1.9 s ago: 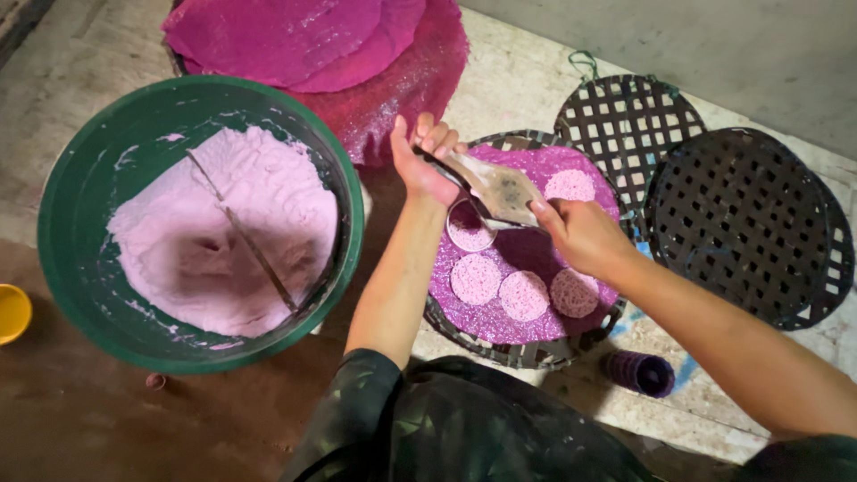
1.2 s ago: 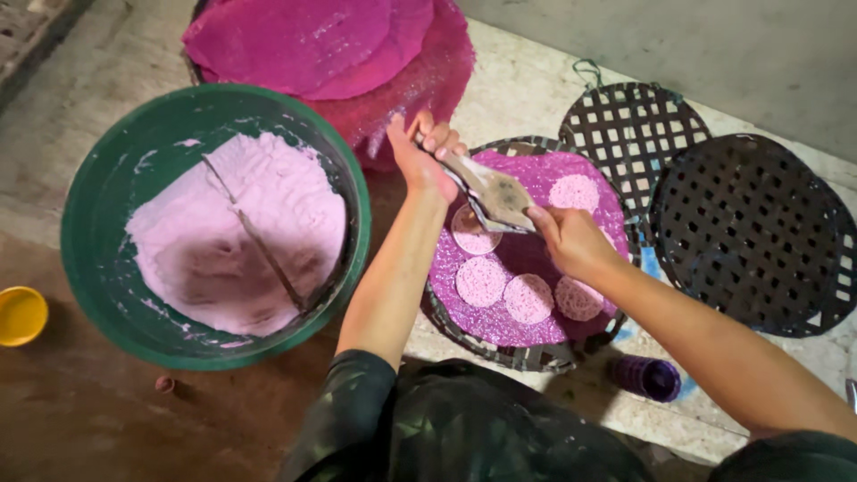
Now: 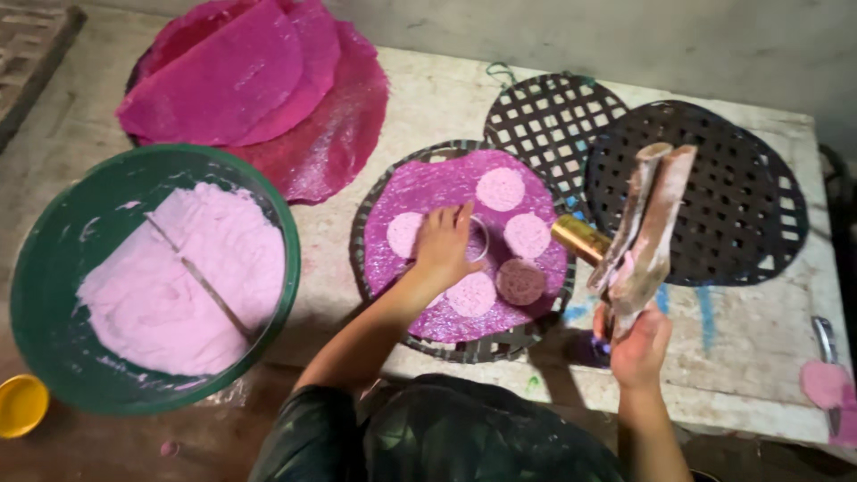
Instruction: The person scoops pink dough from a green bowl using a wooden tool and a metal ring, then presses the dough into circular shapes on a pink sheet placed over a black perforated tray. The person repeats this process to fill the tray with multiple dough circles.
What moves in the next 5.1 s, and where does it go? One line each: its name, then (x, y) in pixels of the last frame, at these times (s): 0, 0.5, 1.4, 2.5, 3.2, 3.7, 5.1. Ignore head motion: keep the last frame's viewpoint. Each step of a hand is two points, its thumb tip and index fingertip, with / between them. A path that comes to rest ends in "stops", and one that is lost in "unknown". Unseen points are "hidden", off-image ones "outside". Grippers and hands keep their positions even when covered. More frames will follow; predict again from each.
wooden dough press with brass cylinder: (635, 261) (445, 452) (38, 363) outside (135, 303) (78, 309) (154, 329)
metal ring: (466, 238) (459, 257) stops
long wooden spatula: (201, 277) (201, 277) (201, 277) (194, 297) (221, 238) (103, 293) (200, 298)
left hand: (484, 267)/(468, 200) (429, 429)/(450, 417) (88, 370)/(90, 347) (30, 331)/outside (160, 310)/(119, 270) (77, 296)/(4, 267) (175, 335)/(154, 290)
right hand: (648, 315)/(609, 296) (491, 470)/(492, 378) (140, 256)/(107, 217) (208, 304)/(190, 284) (207, 276)/(184, 276) (160, 315)/(107, 286) (170, 351)/(151, 335)

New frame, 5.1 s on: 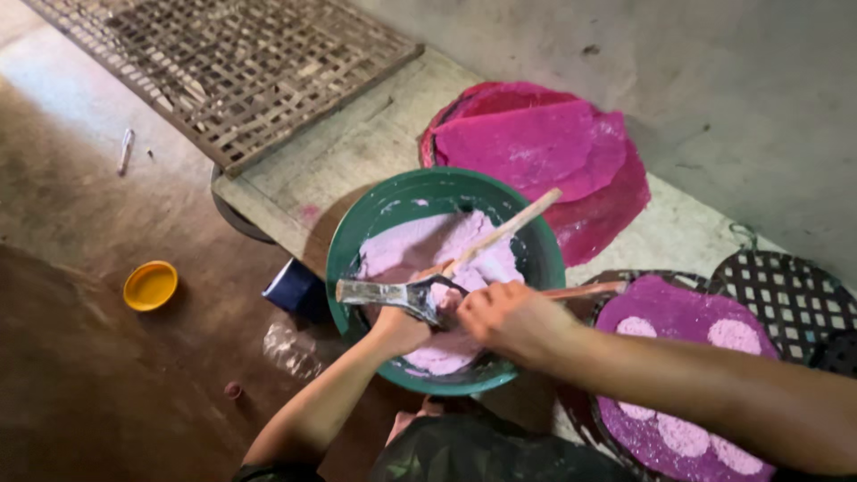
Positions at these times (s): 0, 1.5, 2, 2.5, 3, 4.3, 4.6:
wooden dough press with brass cylinder: (431, 292) (386, 236) (371, 246) (377, 240) (414, 237) (710, 430) (783, 477)
long wooden spatula: (542, 296) (472, 319) (511, 242) (487, 246) (472, 254) (459, 274) (459, 274)
left hand: (444, 306)/(446, 263) (391, 250)/(386, 216) (388, 271)/(380, 227) (402, 274)/(403, 245) (438, 275)/(407, 199) (679, 458)/(688, 425) outside/(768, 467)
right hand: (483, 321)/(476, 302) (474, 320)/(456, 285) (519, 262)/(505, 221) (485, 253)/(481, 224) (471, 255)/(462, 229) outside outside

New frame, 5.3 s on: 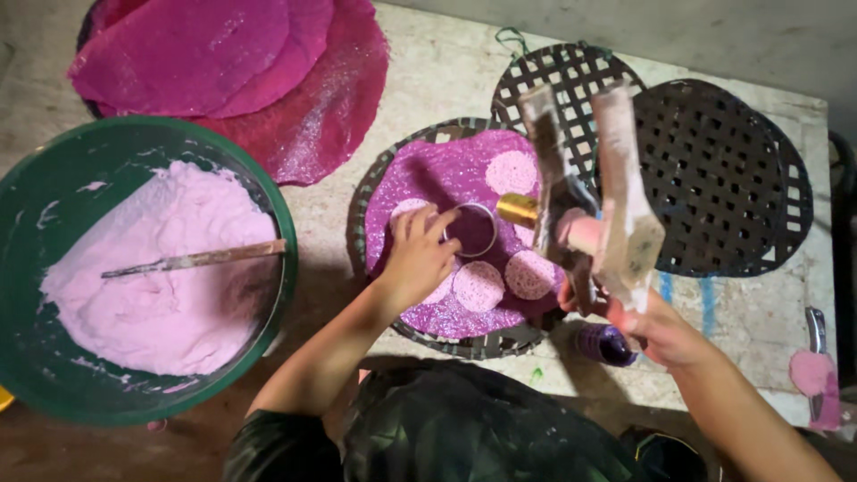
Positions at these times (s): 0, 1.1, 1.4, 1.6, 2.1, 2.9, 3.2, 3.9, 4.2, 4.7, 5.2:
wooden dough press with brass cylinder: (600, 234) (460, 209) (476, 213) (483, 201) (471, 211) (492, 194) (628, 208) (648, 244) (598, 214) (459, 161) (465, 156)
metal ring: (470, 230) (455, 235) (455, 235) (455, 235) (455, 235) (455, 235) (468, 229) (452, 179) (456, 182) (447, 188) (447, 188)
left hand: (453, 261)/(455, 248) (354, 145)/(372, 147) (386, 149)/(402, 155) (394, 129)/(409, 138) (378, 138)/(401, 143) (408, 129)/(437, 137) (457, 265)/(471, 188) (451, 210)/(449, 137) (479, 180)/(457, 125) (343, 91)/(379, 109) (365, 100)/(391, 120)
right hand: (625, 321)/(579, 269) (509, 230)/(513, 270) (526, 232)/(540, 278) (528, 220)/(539, 254) (513, 233)/(515, 274) (537, 241)/(513, 225) (639, 279)/(595, 227) (658, 302)/(630, 237) (621, 275)/(571, 256) (499, 171)/(509, 195) (501, 164)/(521, 190)

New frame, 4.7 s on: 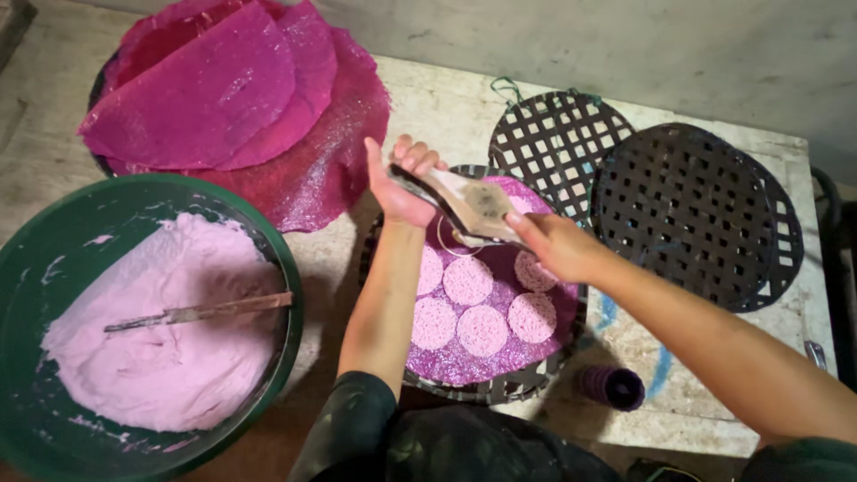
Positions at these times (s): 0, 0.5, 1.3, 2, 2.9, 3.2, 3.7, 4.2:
wooden dough press with brass cylinder: (475, 208) (470, 195) (474, 204) (661, 290) outside outside (671, 172) (620, 198)
metal ring: (462, 232) (462, 232) (462, 232) (466, 225) (463, 221) (462, 221) (364, 294) (323, 340)
left hand: (364, 140)/(398, 157) (382, 146)/(407, 165) (378, 130)/(404, 149) (476, 222)/(480, 205) (455, 213)/(460, 209) (482, 244)/(458, 179) (386, 317)/(337, 250) (345, 338)/(310, 305)
right hand: (513, 216)/(520, 237) (516, 210)/(532, 233) (511, 204)/(517, 221) (584, 237)/(564, 222) (704, 348)/(643, 320) (705, 337)/(640, 311) (591, 182)/(617, 178) (685, 212)/(722, 205)

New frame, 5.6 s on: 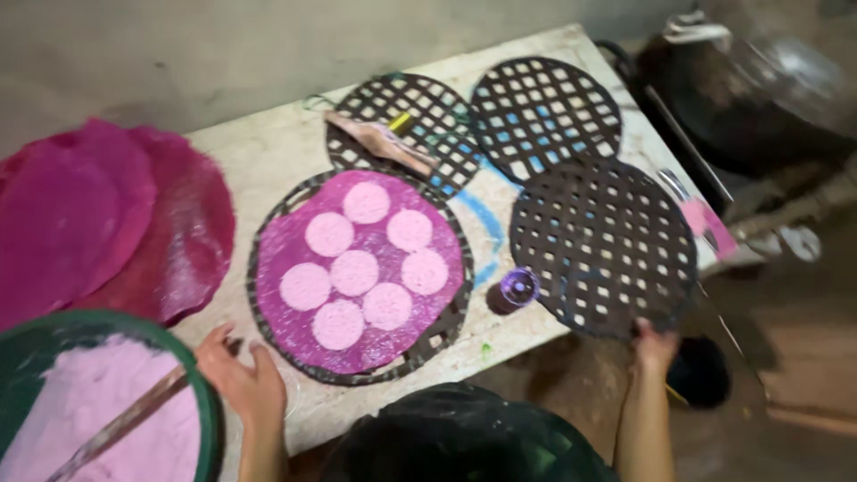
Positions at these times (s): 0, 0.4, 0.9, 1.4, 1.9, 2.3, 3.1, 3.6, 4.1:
metal ring: (241, 355) (279, 403) (279, 403) (279, 403) (279, 403) (279, 403) (279, 403) (279, 403) (295, 390)
purple-pink mesh sheet: (360, 272) (361, 282) (366, 285) (368, 278) (499, 181) (662, 209) (558, 220) stops
dark red mesh sheet: (161, 254) (161, 254) (161, 254) (161, 254) (161, 254) (161, 254) (161, 254) (200, 250) (219, 241)
folded bright pink mesh sheet: (47, 228) (47, 228) (47, 228) (47, 228) (47, 228) (47, 228) (47, 228) (47, 228) (70, 255)
left hand: (257, 348)/(234, 324) (268, 302)/(250, 278) (267, 291)/(262, 294) (272, 283)/(264, 281) (395, 142)/(385, 138) (583, 141)/(578, 136) (321, 252)/(307, 236) (321, 428)/(295, 409) (323, 412)/(314, 411)
right hand: (645, 316)/(665, 322) (454, 240)/(453, 231) (448, 231)/(453, 228) (444, 221)/(445, 219) (608, 132)/(613, 130) (790, 211)/(791, 209) (506, 145)/(503, 133) (223, 217)/(238, 191) (256, 174)/(256, 166)

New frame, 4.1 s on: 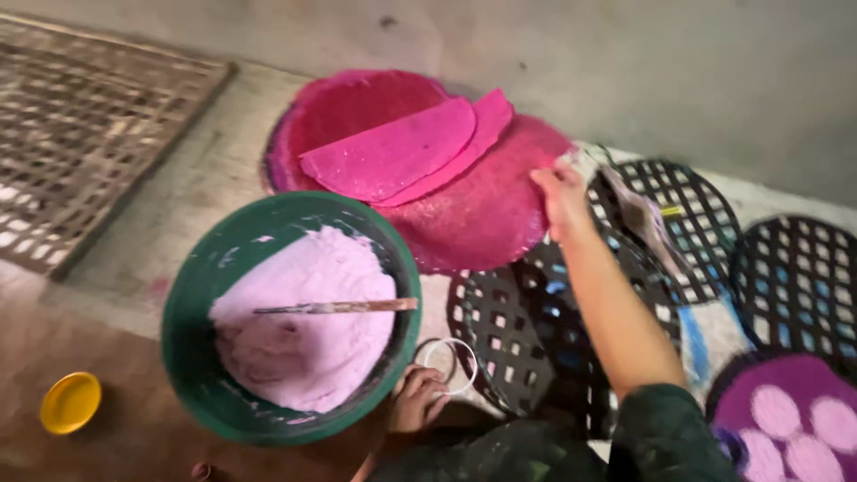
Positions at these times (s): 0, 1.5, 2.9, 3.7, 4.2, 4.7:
wooden dough press with brass cylinder: (644, 222) (504, 370) (161, 357) (172, 338) (202, 349) (249, 329)
metal ring: (449, 366) hidden hidden hidden (412, 426) (412, 426)
long wooden spatula: (336, 307) (336, 307) (315, 327) (350, 292) (257, 323) (340, 334)
dark red mesh sheet: (475, 208) (562, 322) stops
folded bright pink mesh sheet: (391, 151) (406, 204) stops
left hand: (446, 397)/(442, 390) (534, 403)/(532, 363) (174, 365)/(146, 346) (190, 351)/(179, 341) (186, 365)/(144, 335) (241, 344)/(218, 310)
right hand: (537, 176)/(540, 170) (595, 437)/(587, 397) (344, 338)/(337, 319) (329, 289)/(321, 272) (270, 323)/(264, 317) (316, 357)/(303, 350)

